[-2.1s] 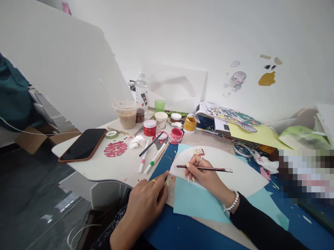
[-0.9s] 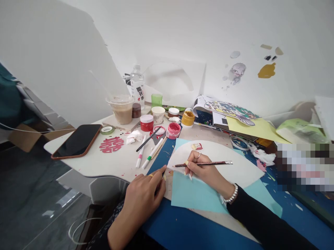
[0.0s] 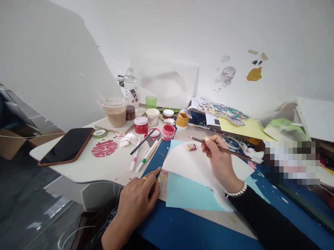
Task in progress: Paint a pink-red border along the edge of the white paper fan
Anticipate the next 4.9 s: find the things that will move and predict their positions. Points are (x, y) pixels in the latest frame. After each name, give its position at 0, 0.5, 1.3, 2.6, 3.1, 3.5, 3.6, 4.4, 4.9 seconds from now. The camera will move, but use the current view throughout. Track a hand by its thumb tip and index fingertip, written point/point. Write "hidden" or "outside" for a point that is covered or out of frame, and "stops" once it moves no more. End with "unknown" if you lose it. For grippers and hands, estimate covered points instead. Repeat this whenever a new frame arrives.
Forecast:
dark red pencil: (222, 149) (215, 142) (210, 149) (262, 181) (253, 176) (190, 154) (192, 153) (189, 156) (192, 153)
white paper fan: (204, 165) (204, 165) (204, 165) (207, 169) (206, 175) (208, 175) stops
light blue paper sheet: (202, 190) (202, 190) (202, 190) (202, 190) (196, 203) stops
left hand: (158, 182)/(160, 175) (157, 185)/(153, 193) (159, 184)/(156, 190) (156, 179)/(155, 167) (158, 171)/(152, 149) (161, 170)/(154, 149) (161, 170)/(154, 150) (161, 170)/(157, 153) (161, 171)/(157, 154)
right hand: (205, 140)/(206, 146) (204, 138)/(205, 137) (204, 147)/(206, 147) (263, 177)/(257, 177) (228, 156)/(218, 153) (178, 155)/(178, 156) (179, 153)/(181, 157) (177, 157)/(179, 160) (180, 152)/(183, 157)

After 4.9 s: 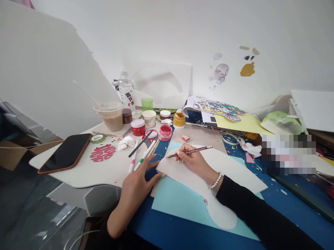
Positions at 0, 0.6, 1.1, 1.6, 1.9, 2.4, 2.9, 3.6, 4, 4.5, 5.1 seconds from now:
dark red pencil: (189, 151) (200, 144) (191, 149) (195, 149) (198, 147) (201, 146) (203, 145) (205, 144) (202, 145) (206, 144) (212, 143)
right hand: (177, 152)/(180, 156) (186, 145)/(188, 149) (182, 152)/(181, 155) (183, 150)/(184, 154) (185, 148)/(187, 152) (189, 146)/(191, 149) (191, 145)/(193, 148) (194, 144)/(194, 147) (192, 145)/(191, 148) (195, 144)/(196, 147) (199, 143)/(201, 146)

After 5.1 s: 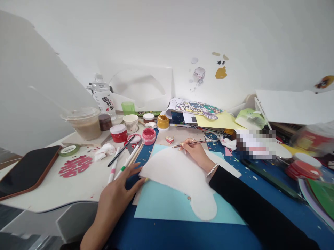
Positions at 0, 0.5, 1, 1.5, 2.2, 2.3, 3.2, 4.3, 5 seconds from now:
dark red pencil: (193, 143) (202, 138) (194, 143) (198, 143) (201, 144) (201, 144) (232, 132) (209, 144) (217, 145)
right hand: (182, 144)/(184, 147) (191, 137)/(192, 140) (185, 143)/(184, 146) (188, 143)/(188, 146) (191, 143)/(191, 145) (191, 143)/(191, 145) (215, 129)/(216, 132) (199, 143)/(200, 147) (206, 144)/(208, 147)

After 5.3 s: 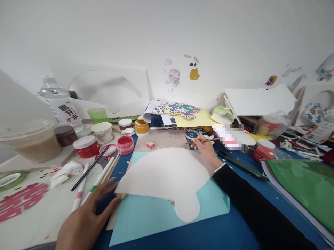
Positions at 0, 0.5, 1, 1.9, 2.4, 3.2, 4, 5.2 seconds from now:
dark red pencil: (205, 140) (215, 157) (203, 146) (185, 150) (188, 149) (200, 149) (194, 153) (201, 153)
white paper fan: (167, 174) (166, 175) (144, 186) stops
light blue paper sheet: (161, 207) (161, 207) (147, 218) stops
left hand: (116, 193)/(113, 181) (109, 193)/(111, 185) (122, 212)/(124, 185) (148, 224)/(149, 191) (147, 223)/(149, 192) (148, 222)/(150, 192) stops
right hand: (194, 140)/(195, 143) (205, 154)/(201, 150) (191, 145)/(183, 148) (175, 151)/(176, 155) (177, 151)/(179, 155) (190, 149)/(192, 154) (185, 153)/(187, 159) (193, 154)/(195, 161)

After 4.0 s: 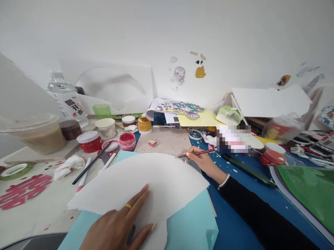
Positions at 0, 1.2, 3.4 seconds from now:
dark red pencil: (197, 153) (204, 154) (221, 161)
right hand: (187, 153)/(189, 159) (195, 155)/(197, 162) (209, 162)/(211, 169)

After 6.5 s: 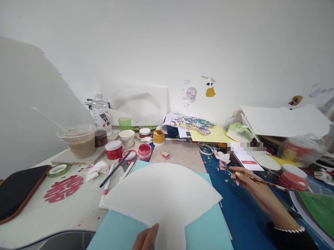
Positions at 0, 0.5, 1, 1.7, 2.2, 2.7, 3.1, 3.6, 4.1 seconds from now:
dark red pencil: (258, 181) (233, 166) (187, 155) stops
dark blue paintbrush: (115, 169) (115, 169) (115, 169) (133, 152) (181, 186) (183, 188) (197, 178) (211, 182) (201, 195)
right hand: (238, 173)/(231, 168) (222, 165)/(218, 164) (201, 160)/(201, 164) (197, 163)/(190, 158) (183, 183)/(175, 174) (182, 189)/(176, 186) (193, 179)/(188, 174) (193, 177)/(192, 183) (179, 197)/(190, 203)

